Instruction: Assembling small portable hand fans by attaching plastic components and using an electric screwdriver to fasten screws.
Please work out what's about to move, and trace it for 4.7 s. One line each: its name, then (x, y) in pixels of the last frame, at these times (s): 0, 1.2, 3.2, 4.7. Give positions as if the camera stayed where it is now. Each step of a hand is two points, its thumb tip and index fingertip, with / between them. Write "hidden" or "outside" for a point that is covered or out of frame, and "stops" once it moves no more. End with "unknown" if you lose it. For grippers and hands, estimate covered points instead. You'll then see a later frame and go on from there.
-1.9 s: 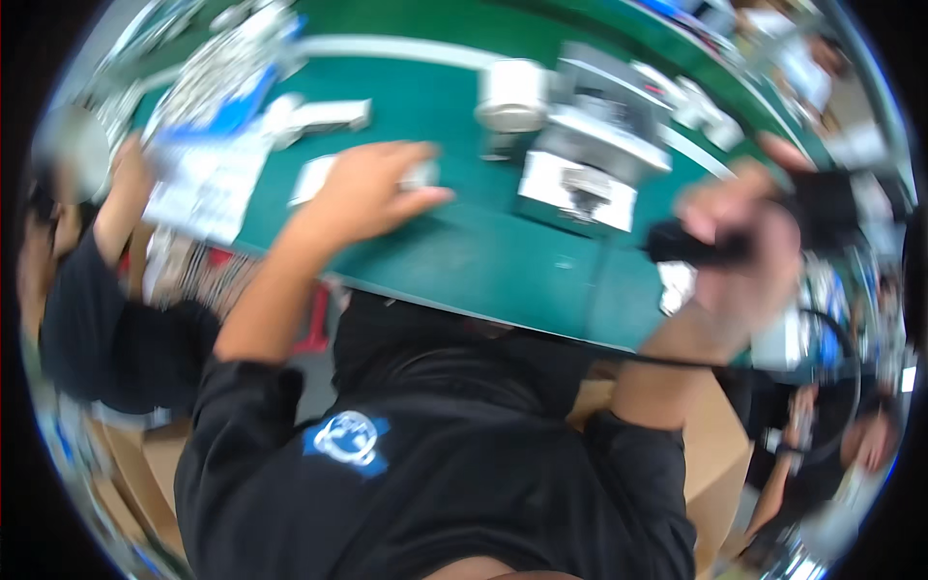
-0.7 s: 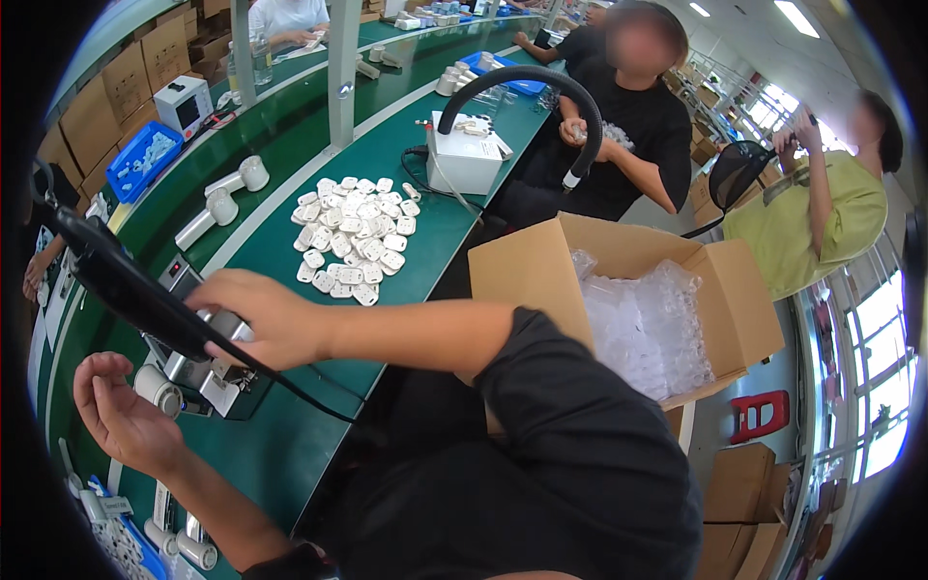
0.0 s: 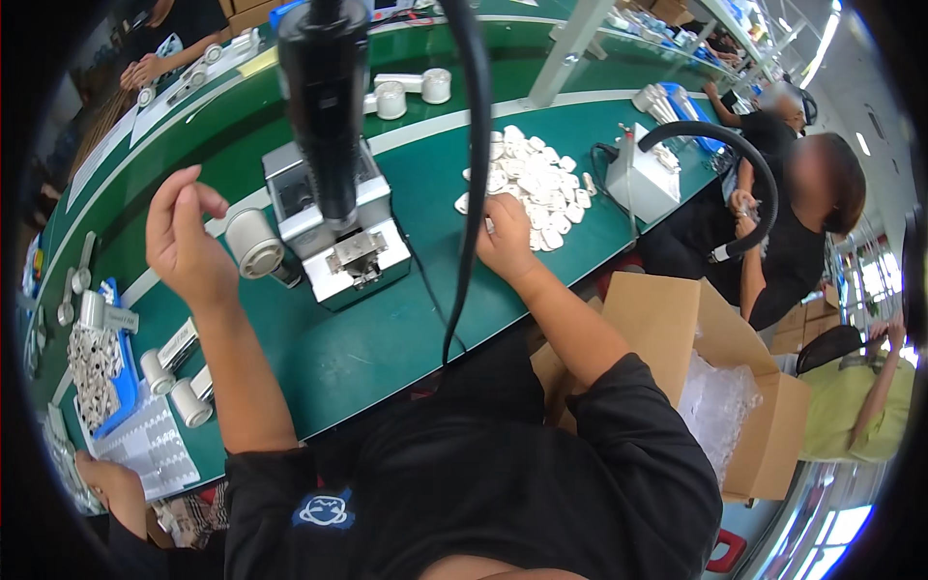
black electric screwdriver: (325, 109) (325, 109) (325, 109) (393, 121)
white hand fan: (381, 100) (381, 100) (180, 307) (407, 339)
white plastic end cap: hidden hidden (487, 159) (376, 352)
left hand: (184, 191)/(194, 167) (237, 204)/(239, 193) (100, 165)/(86, 162) (399, 382)/(375, 325)
right hand: (480, 214)/(476, 208) (430, 210)/(426, 204) (489, 172)/(481, 164) (357, 102)/(338, 76)

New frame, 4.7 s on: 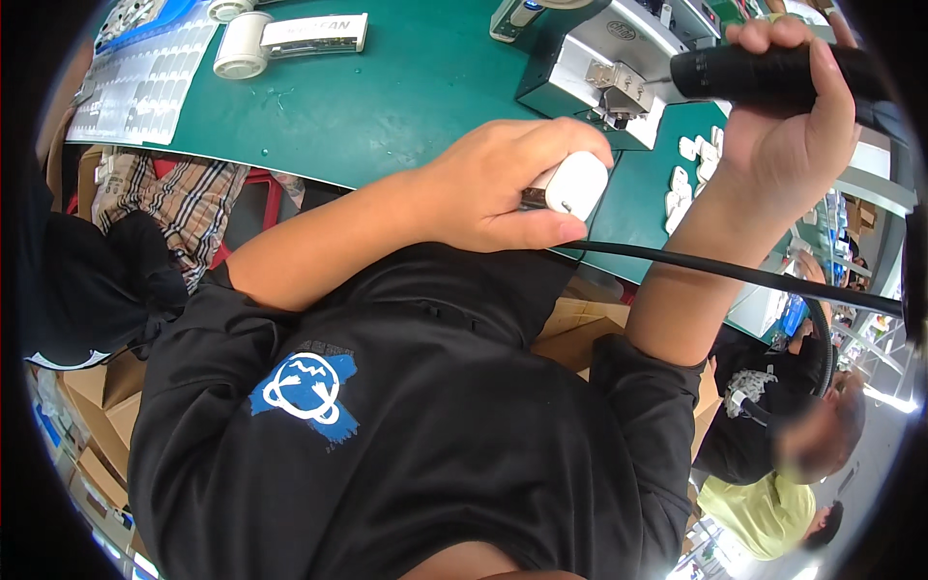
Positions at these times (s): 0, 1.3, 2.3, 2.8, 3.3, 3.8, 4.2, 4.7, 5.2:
black electric screwdriver: (776, 75) (758, 171) (845, 124) (789, 120) (760, 131) (787, 245) (776, 222) (761, 105) (783, 203)
white hand fan: (551, 188) (554, 163) (554, 171) (540, 152) (549, 161) (581, 185) (579, 179) (520, 146) (566, 170)
white plastic end cap: (577, 184) (581, 151) (584, 168) (570, 148) (581, 154) (614, 184) (605, 171) (547, 136) (595, 165)
left hand: (574, 236)/(600, 160) (581, 199)/(598, 117) (590, 215)/(607, 138) (579, 198)/(594, 117) (592, 205)/(606, 120) (601, 227)/(634, 154) (593, 214)/(623, 137) (557, 189)/(572, 111) (584, 212)/(614, 130)
right hand: (825, 68)/(818, 32) (845, 202)/(826, 100) unknown

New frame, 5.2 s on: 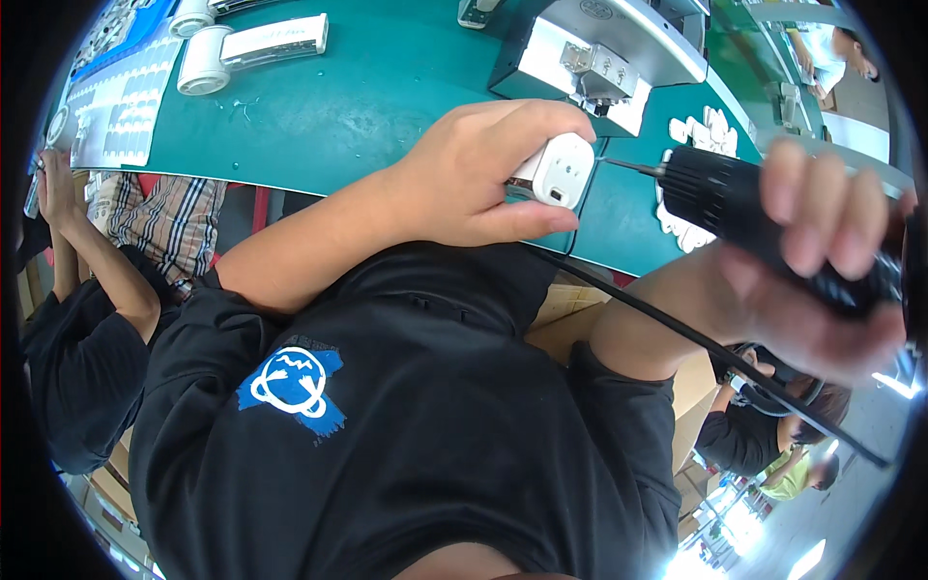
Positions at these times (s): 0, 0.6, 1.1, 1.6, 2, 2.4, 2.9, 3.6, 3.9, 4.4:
black electric screwdriver: (776, 220) (782, 205) (836, 234) (799, 70) stops
white hand fan: (539, 171) (554, 179) (341, 16) outside stops
white hand fan: hidden hidden hidden hidden hidden outside outside hidden (445, 157) (507, 160)
white plastic end cap: (564, 170) (575, 176) (392, 19) outside hidden hidden hidden hidden hidden hidden
left hand: (554, 221)/(584, 130) (566, 226)/(594, 141) (411, 81)/outside outside outside outside outside unknown

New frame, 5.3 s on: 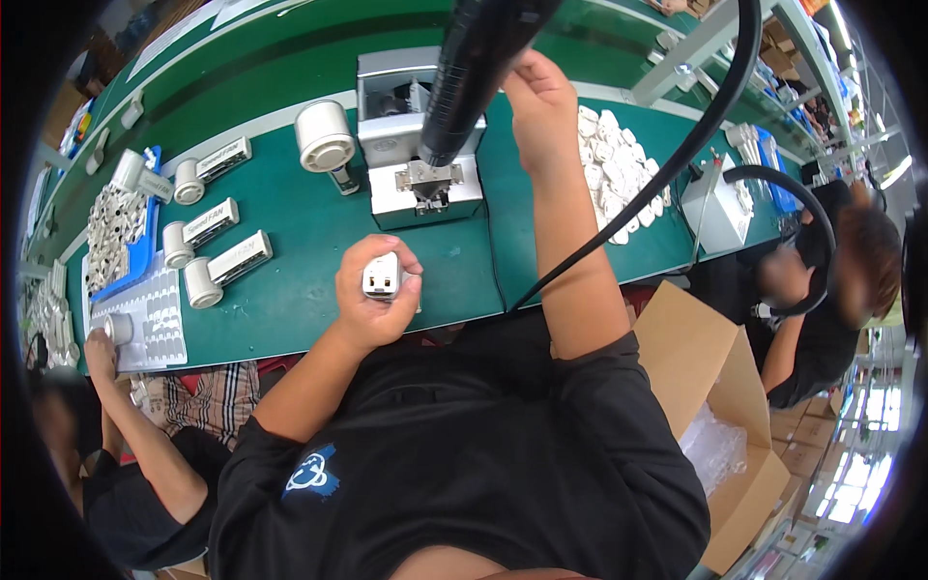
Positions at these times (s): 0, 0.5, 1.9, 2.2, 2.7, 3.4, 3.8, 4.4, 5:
black electric screwdriver: (476, 70) (476, 70) (476, 70) (476, 70) (476, 70) (476, 70) (523, 46) (547, 99) (586, 207)
white hand fan: (383, 277) (396, 277) (388, 285) (402, 279) (426, 278) (426, 279) (405, 282) (413, 285) (443, 281)
white plastic end cap: hidden hidden hidden (581, 139) (570, 130) (439, 269) (415, 273) (423, 276) (453, 270)
left hand: (416, 278)/(398, 242) (420, 279)/(409, 243) (405, 287)/(385, 242) (423, 285)/(406, 238) (458, 292)/(438, 239) (472, 307)/(434, 224) (444, 296)/(423, 243) (445, 305)/(428, 239) (469, 298)/(447, 238)
right hand: (503, 70)/(494, 57) (520, 164)/(516, 160) (522, 154)/(517, 140) (581, 148)/(573, 128) (567, 145)/(564, 123) (446, 259)/(451, 240) (466, 42)/outside (461, 137)/(446, 79) (530, 318)/(494, 112)

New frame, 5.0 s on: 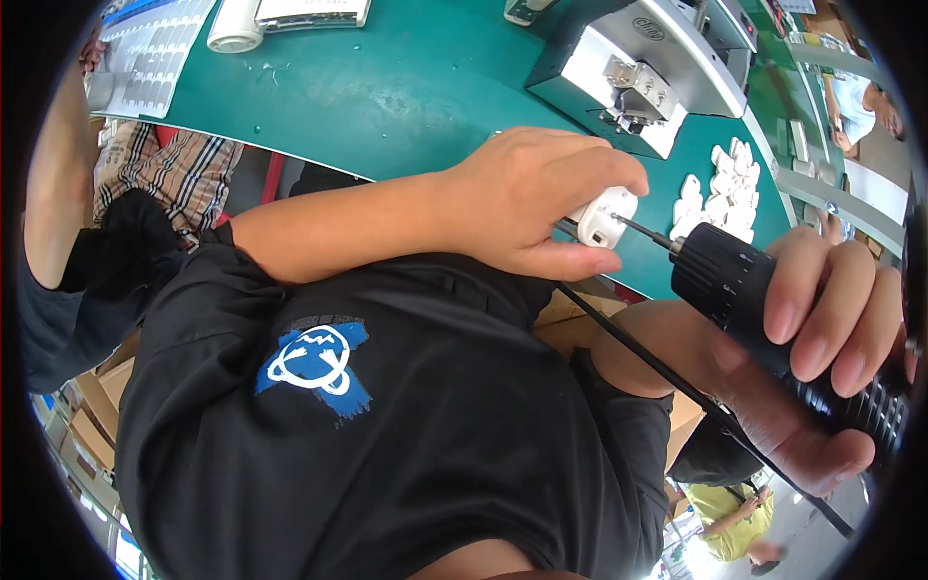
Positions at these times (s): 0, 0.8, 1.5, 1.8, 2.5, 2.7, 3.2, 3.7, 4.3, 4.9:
black electric screwdriver: (790, 326) (796, 153) (801, 299) (793, 300) (828, 331) (869, 318) (880, 254) (905, 243) hidden hidden
white hand fan: (587, 217) (555, 190) (577, 208) (590, 217) (588, 215) (575, 215) outside outside outside outside
white plastic end cap: (608, 217) (575, 189) (597, 209) (609, 216) (609, 219) (601, 218) hidden outside hidden hidden
left hand: (599, 257)/(632, 183) (576, 248)/(602, 156) (587, 265)/(621, 175) (597, 267)/(632, 182) (596, 278)/(632, 186) (572, 268)/(610, 179) unknown

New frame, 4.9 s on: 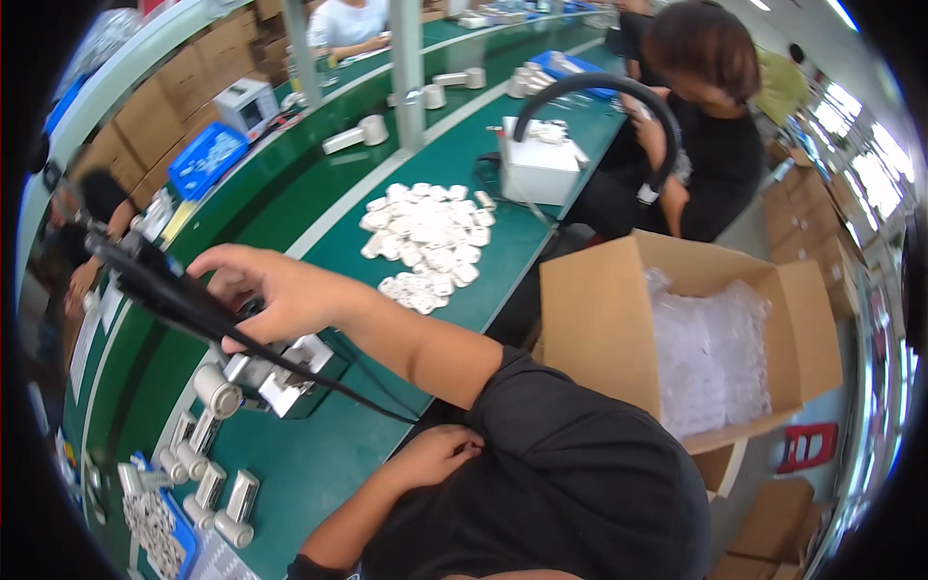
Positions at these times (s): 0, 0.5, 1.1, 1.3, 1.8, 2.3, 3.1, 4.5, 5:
white hand fan: (355, 135) (355, 135) (355, 135) (355, 135) (355, 135) (355, 135) (355, 135) (290, 185) (375, 210)
left hand: (476, 452)/(477, 446) (484, 437)/(484, 426) (483, 444)/(485, 430) (483, 443)/(486, 429) (486, 445)/(486, 434) (487, 445)/(489, 433) (487, 446)/(496, 431) outside (523, 436)/(531, 434)
right hand: (231, 352)/(196, 275) (306, 281)/(304, 273) (337, 314)/(337, 311) (338, 321)/(339, 318) (352, 281)/(353, 282) (350, 313)/(353, 310) (352, 322)/(356, 316) (301, 194)/(293, 165) (374, 175)/(373, 145)

